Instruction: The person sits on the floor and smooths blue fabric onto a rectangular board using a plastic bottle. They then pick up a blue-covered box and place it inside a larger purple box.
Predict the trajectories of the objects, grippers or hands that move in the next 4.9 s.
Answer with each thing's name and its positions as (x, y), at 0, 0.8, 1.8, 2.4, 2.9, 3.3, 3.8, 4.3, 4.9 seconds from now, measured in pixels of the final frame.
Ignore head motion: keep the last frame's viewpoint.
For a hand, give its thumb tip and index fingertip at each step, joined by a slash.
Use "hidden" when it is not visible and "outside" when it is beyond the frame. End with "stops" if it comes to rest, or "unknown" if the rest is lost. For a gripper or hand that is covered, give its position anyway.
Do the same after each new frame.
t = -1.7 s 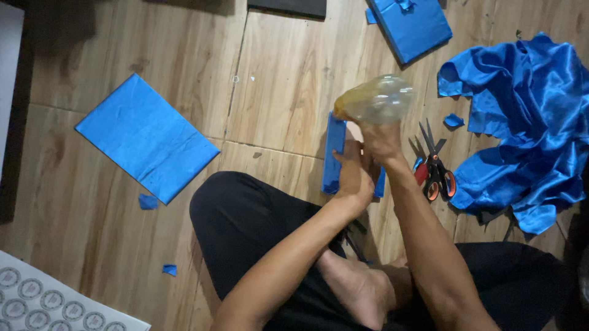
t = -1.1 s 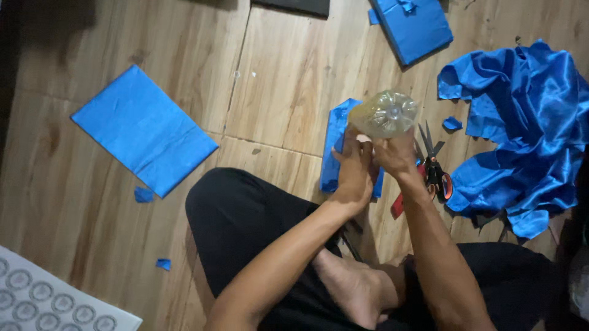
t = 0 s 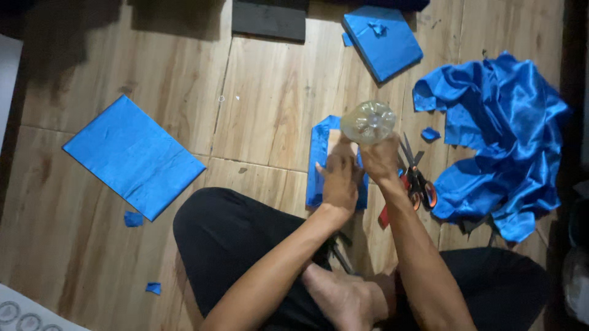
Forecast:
clear plastic bottle of yellow glue: (368, 123) (382, 124) (382, 115) (401, 125) (396, 123) (382, 122) (398, 114) (413, 122) (375, 124)
left hand: (359, 190)/(359, 167) (362, 177)/(362, 169) (354, 179)/(356, 177) (353, 181)/(357, 175) (350, 185)/(351, 184) (351, 181)/(356, 176) (350, 185)/(357, 177) (354, 178)/(355, 176) (354, 186)/(355, 171)
right hand: (363, 141)/(367, 148) (365, 140)/(373, 137) (370, 126)/(370, 119) (379, 133)/(388, 133) (368, 132)/(371, 123) (377, 128)/(391, 119) (383, 116)/(377, 113) (387, 133)/(401, 120) (359, 135)/(357, 138)

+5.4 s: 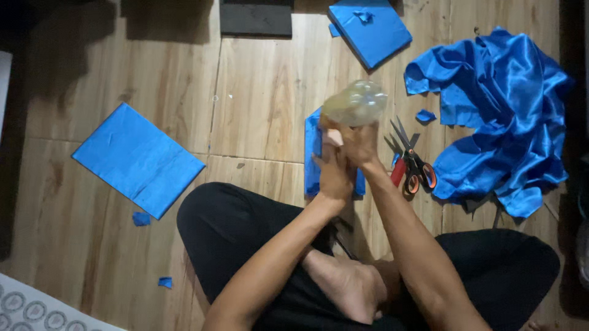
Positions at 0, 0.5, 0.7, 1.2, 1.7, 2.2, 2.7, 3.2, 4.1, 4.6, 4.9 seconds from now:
clear plastic bottle of yellow glue: (354, 105) (347, 101) (337, 110) (372, 107) (296, 71) (269, 78) stops
left hand: (353, 173)/(351, 153) (348, 159)/(345, 155) (347, 171)/(352, 154) (351, 169)/(357, 156) (351, 170)/(348, 158) (341, 160)/(343, 156) (311, 123)/(309, 117) (324, 113)/(323, 112) (327, 132)/(334, 111) (333, 138)/(341, 118) (337, 140)/(340, 129)
right hand: (332, 124)/(337, 113) (338, 117)/(337, 110) (329, 128)/(332, 125) (346, 111)/(351, 118) (273, 80)/(292, 80) (351, 91)/(352, 84) (352, 116)/(351, 113) (357, 118)/(359, 104) (354, 129)/(350, 124) (353, 136)/(350, 129) (353, 138)/(352, 133)

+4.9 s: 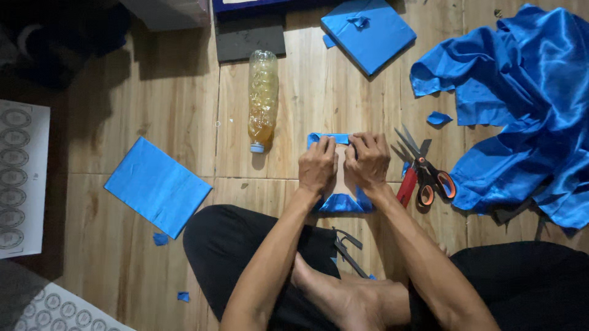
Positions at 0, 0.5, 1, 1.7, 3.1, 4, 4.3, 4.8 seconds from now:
left hand: (334, 154)/(336, 142) (332, 153)/(336, 144) (333, 152)/(333, 150) (338, 155)/(337, 142) (337, 154)/(342, 140) (318, 156)/(319, 139) (323, 161)/(325, 141) (323, 159)/(324, 142)
right hand: (352, 150)/(350, 144) (350, 151)/(350, 145) (348, 151)/(350, 147) (342, 156)/(344, 144) (347, 158)/(359, 144) (334, 162)/(344, 141) (330, 165)/(334, 144) (331, 166)/(334, 145)

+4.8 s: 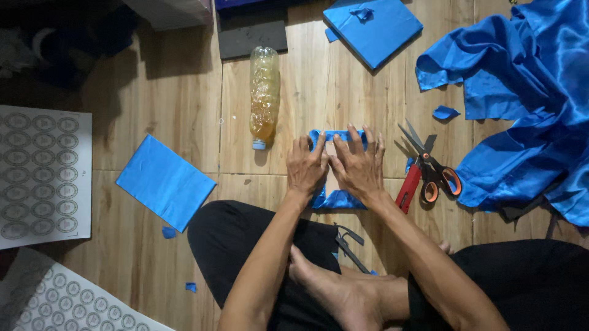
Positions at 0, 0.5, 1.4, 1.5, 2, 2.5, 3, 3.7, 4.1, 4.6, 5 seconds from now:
left hand: (324, 155)/(326, 139) (324, 156)/(326, 140) (324, 157)/(325, 141) (324, 157)/(325, 141) (322, 156)/(323, 148) (335, 182)/(312, 171) (343, 213)/(325, 190) (340, 207)/(325, 191) (341, 205)/(324, 191) (345, 211)/(324, 190) (340, 208)/(324, 191)
right hand: (332, 162)/(335, 142) (332, 160)/(336, 143) (335, 160)/(344, 139) (335, 160)/(344, 140) (360, 157)/(368, 137) (363, 202)/(372, 181) (355, 212)/(362, 182) (357, 203)/(362, 183) (347, 211)/(361, 177) (347, 208)/(360, 176) (351, 204)/(360, 175)

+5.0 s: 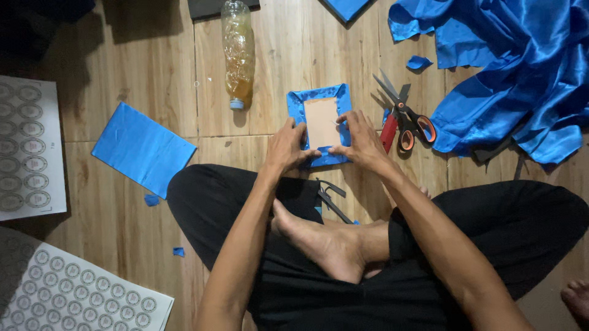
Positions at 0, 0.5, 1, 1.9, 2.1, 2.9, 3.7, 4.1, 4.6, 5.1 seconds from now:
left hand: (320, 161)/(303, 146) (321, 158)/(305, 146) (320, 157)/(304, 146) (326, 164)/(304, 146) (320, 168)/(304, 143) (324, 164)/(304, 143) (323, 159)/(304, 144) (323, 158)/(304, 145) (323, 156)/(304, 145) (280, 110)/(281, 117)
right hand: (330, 157)/(338, 126) (330, 155)/(339, 127) (330, 152)/(338, 125) (334, 163)/(338, 126) (336, 166)/(337, 126) (330, 161)/(335, 124) (331, 158)/(335, 124) (333, 155)/(336, 123) (332, 152)/(337, 123) (373, 107)/(372, 106)

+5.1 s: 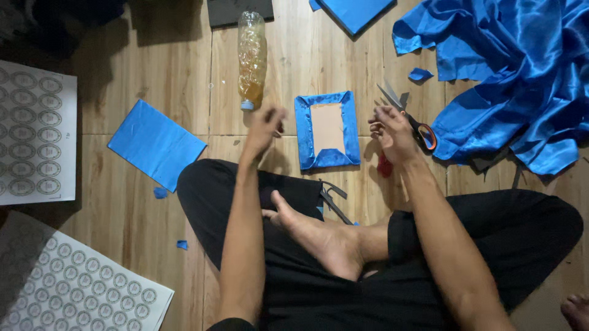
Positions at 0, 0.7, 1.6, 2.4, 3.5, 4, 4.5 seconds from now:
board wrapped in blue satin with tan back: (328, 130) (332, 118) (335, 102) (337, 105) (334, 105) (335, 103) (334, 87)
left hand: (289, 111)/(289, 118) (306, 130)/(305, 116) (307, 124)/(298, 97) (302, 126)/(304, 100) (296, 125)/(302, 101) (303, 124)/(301, 101) (283, 92)/(296, 105)
right hand: (376, 112)/(376, 112) (363, 131)/(377, 104) (370, 125)/(397, 93) (370, 127)/(395, 96) (371, 123)/(388, 95) (373, 123)/(393, 92) (366, 96)/(386, 73)

